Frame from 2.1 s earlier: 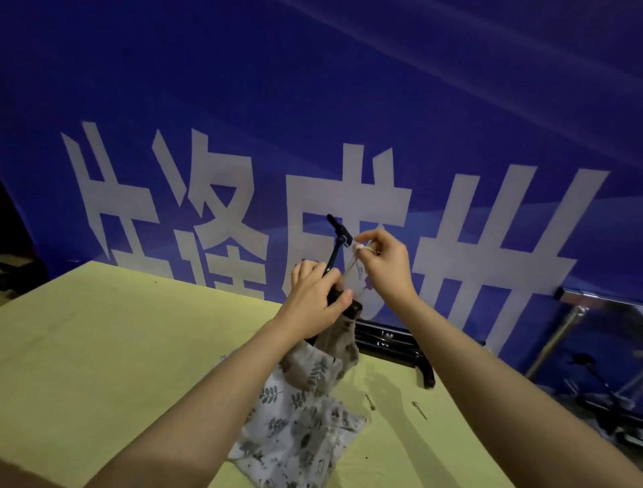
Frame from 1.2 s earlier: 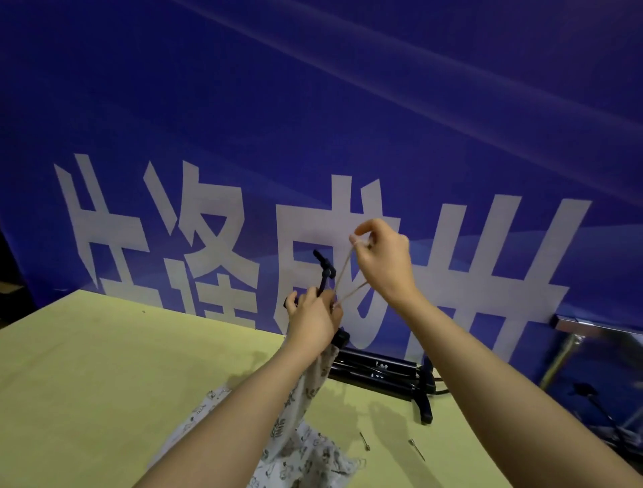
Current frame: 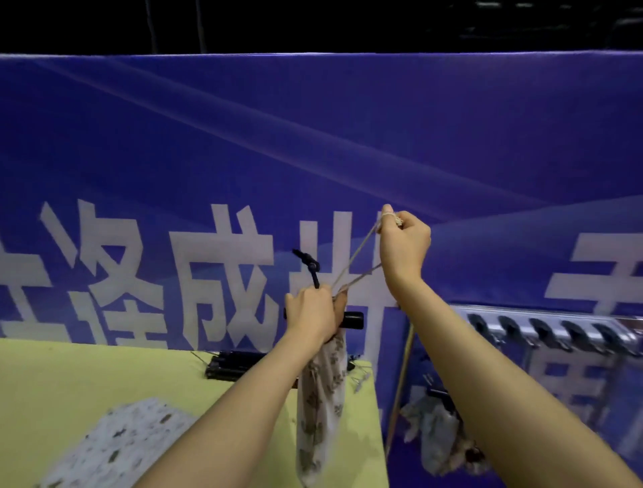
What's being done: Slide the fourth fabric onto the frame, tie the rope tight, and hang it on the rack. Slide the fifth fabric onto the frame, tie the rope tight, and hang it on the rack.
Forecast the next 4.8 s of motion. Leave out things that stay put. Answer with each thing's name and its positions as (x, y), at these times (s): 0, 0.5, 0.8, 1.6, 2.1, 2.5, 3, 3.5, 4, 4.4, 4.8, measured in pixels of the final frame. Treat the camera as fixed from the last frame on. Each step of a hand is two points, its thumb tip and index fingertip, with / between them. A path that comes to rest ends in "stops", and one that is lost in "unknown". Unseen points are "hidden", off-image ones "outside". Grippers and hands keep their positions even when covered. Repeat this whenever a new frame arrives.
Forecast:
black hand pump: (330, 322) (481, 419) (517, 455) (600, 455) (559, 408) (557, 417) (557, 417) (557, 417) hidden hidden hidden
leaf-print drawstring bag: (321, 402) (464, 469) outside outside (551, 429) (545, 446) (545, 446) (545, 446) hidden hidden hidden
animal-print drawstring bag: (121, 445) (121, 445) (121, 445) (121, 445) (121, 445) (121, 445) (121, 445) (121, 445) (121, 445) (121, 445) (135, 434)
left hand: (342, 288)/(324, 298) (478, 362)/(450, 364) (514, 383)/(491, 388) (583, 372)/(591, 380) (558, 347)/(566, 354) (552, 358)/(560, 360) (498, 370)/(508, 376) (390, 389)/(401, 393) (294, 392)/(300, 391) (223, 411)/(223, 407) (215, 451)/(198, 429)
right hand: (390, 204)/(385, 233) (492, 281)/(508, 310) (521, 344)/(548, 370) (598, 368)/(616, 376) (573, 343)/(572, 350) (574, 359)/(576, 366) (530, 374)/(529, 380) (421, 387)/(423, 395) (324, 382)/(322, 390) (264, 402)/(261, 409) (221, 442)/(220, 443)

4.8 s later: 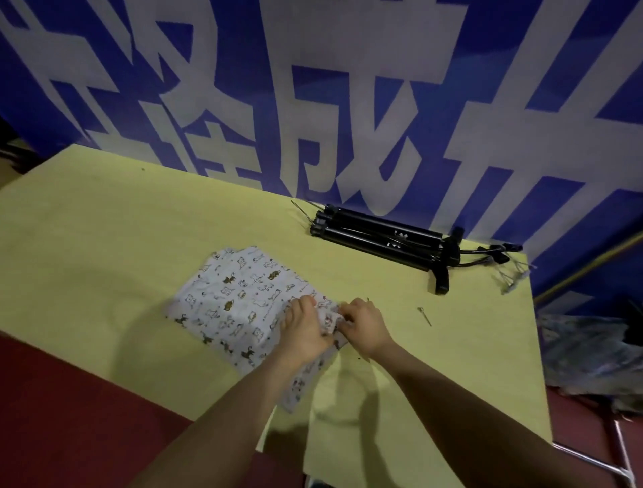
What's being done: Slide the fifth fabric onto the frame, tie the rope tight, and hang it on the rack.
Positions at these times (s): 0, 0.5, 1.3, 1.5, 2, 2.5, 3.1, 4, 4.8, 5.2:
black hand pump: (388, 228) (388, 228) (388, 228) (388, 228) (388, 228) (387, 230) (388, 235) (422, 228) (399, 252) (410, 219)
animal-print drawstring bag: (251, 310) (275, 300) (289, 299) (290, 298) (298, 293) (297, 289) (301, 291) (301, 281) (294, 294) (312, 288)
small metal inflation needle: (370, 305) (370, 305) (382, 288) (362, 285) (351, 250) hidden hidden hidden hidden hidden
left hand: (336, 332)/(314, 302) (329, 292)/(338, 277) (322, 283)/(341, 245) (320, 278)/(344, 242) (320, 252)/(335, 223) (327, 222)/(333, 210) (325, 224)/(335, 214) (330, 244)/(335, 212) (290, 258)/(313, 221) (341, 254)/(331, 228)
right hand: (340, 320)/(336, 317) (356, 255)/(347, 249) (384, 289)/(382, 287) (357, 284)/(358, 285) (350, 248)/(353, 253) (382, 224)/(390, 211) (371, 228)/(378, 214) (399, 239)/(413, 220) (374, 252)/(358, 231) (371, 250)/(367, 233)

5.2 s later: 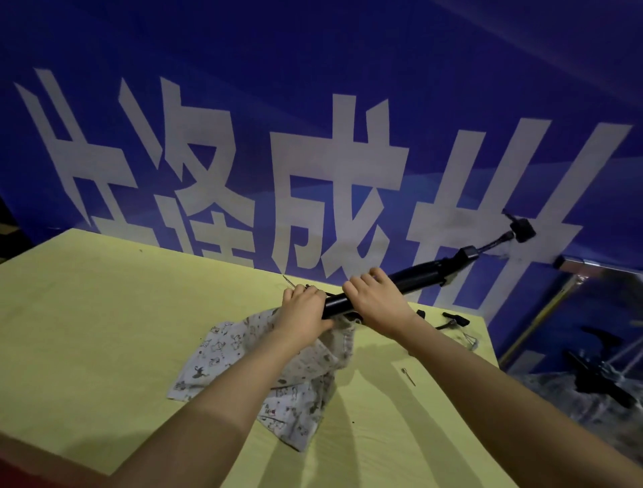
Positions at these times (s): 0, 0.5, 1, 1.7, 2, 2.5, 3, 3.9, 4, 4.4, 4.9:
black hand pump: (387, 287) (353, 246) (337, 242) (349, 282) (340, 272) (321, 278) (313, 274) (328, 277) (329, 274) (318, 259) (320, 261)
animal-print drawstring bag: (306, 352) (301, 355) (306, 352) (319, 345) (315, 347) (327, 350) (318, 313) (315, 314) (311, 314) (300, 304) (310, 309)
left hand: (335, 315)/(325, 295) (320, 292)/(310, 291) (311, 290)/(299, 295) (293, 321)/(298, 283) (323, 299)/(324, 263) (334, 273)/(323, 272) (324, 278)/(317, 272) (333, 250)/(331, 250) (347, 250)/(329, 246) (334, 233)/(305, 219) (329, 240)/(329, 219)
right hand: (359, 311)/(355, 296) (335, 318)/(345, 297) (349, 304)/(347, 304) (336, 283)/(343, 275) (316, 292)/(331, 282) (325, 314)/(323, 296) (369, 237)/(365, 247) (355, 210)/(356, 225) (357, 198)/(362, 214) (345, 155)/(350, 178) (362, 169)/(343, 166)

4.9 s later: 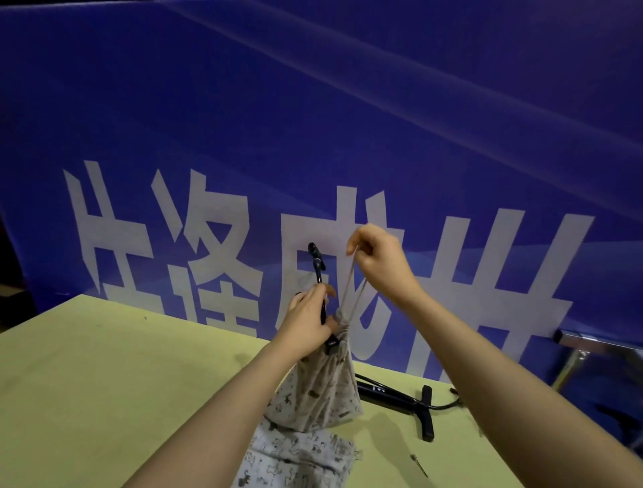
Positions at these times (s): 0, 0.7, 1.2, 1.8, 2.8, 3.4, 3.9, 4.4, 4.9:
black hand pump: (327, 337) (334, 336) (405, 349) outside outside outside outside outside outside
animal-print drawstring bag: (318, 387) (333, 397) (402, 402) outside outside outside outside outside outside
left hand: (334, 316)/(334, 296) (375, 335)/(351, 340) (422, 316)/(404, 319) outside/(632, 400) outside outside outside outside outside
right hand: (364, 254)/(348, 251) (371, 245)/(387, 273) (487, 229)/(492, 272) outside outside outside outside outside outside

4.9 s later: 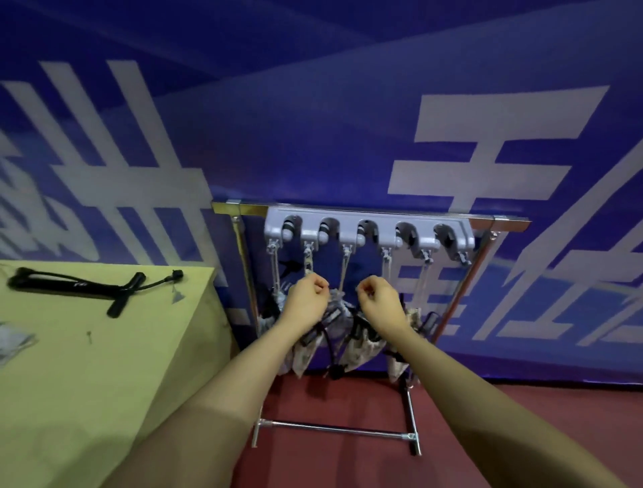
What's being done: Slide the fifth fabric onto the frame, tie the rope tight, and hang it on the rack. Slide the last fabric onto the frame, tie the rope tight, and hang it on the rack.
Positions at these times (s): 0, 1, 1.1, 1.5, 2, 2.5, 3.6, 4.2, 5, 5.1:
black hand pump: (68, 287) (68, 287) (68, 287) (68, 287) (68, 287) (68, 287) (68, 287) (68, 287) (78, 295) (79, 292)
animal-print drawstring bag: (12, 343) (12, 343) (12, 343) (12, 343) outside outside (9, 347) (13, 343) (23, 351) (26, 349)
small metal inflation needle: (89, 337) (89, 337) (89, 337) (89, 337) (89, 337) (89, 337) (70, 331) (27, 289) hidden hidden
left hand: (323, 292)/(327, 291) (44, 319)/(54, 321) (33, 321)/(45, 321) outside outside outside outside/(2, 294) outside outside/(9, 296) outside/(7, 295)
right hand: (357, 288)/(356, 294) (98, 305)/(94, 313) (89, 305)/(87, 313) (44, 316)/(42, 322) outside/(0, 343) outside (71, 328)/(77, 332) (28, 288)/(31, 288) (64, 297)/(76, 290) (64, 295)/(75, 286)

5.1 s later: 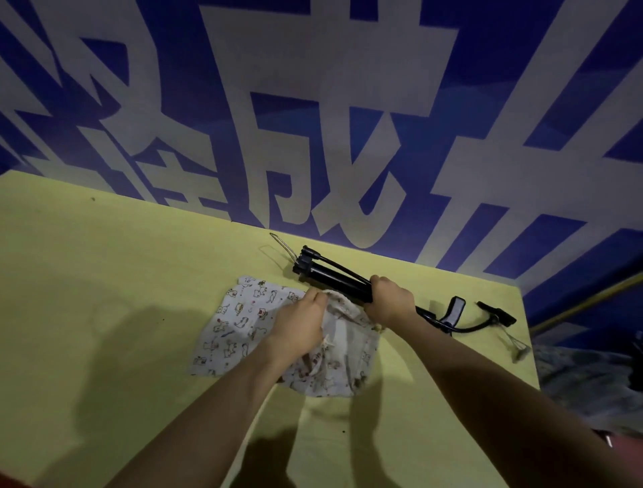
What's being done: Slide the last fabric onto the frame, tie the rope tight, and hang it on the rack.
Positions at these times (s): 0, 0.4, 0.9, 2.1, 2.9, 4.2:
black hand pump: (372, 295) (408, 297) (415, 366) (398, 286) (350, 255) (338, 312)
animal-print drawstring bag: (286, 337) (282, 341) (282, 345) (286, 380) (319, 387) (314, 420)
left hand: (311, 319)/(322, 295) (316, 322)/(327, 284) (339, 337)/(332, 271) (352, 335)/(337, 317) (324, 328)/(306, 318) (344, 271)/(332, 267)
right hand: (366, 300)/(371, 289) (389, 310)/(401, 290) (405, 389)/(408, 365) (387, 358)/(406, 337) (394, 329)/(377, 304) (318, 330)/(334, 299)

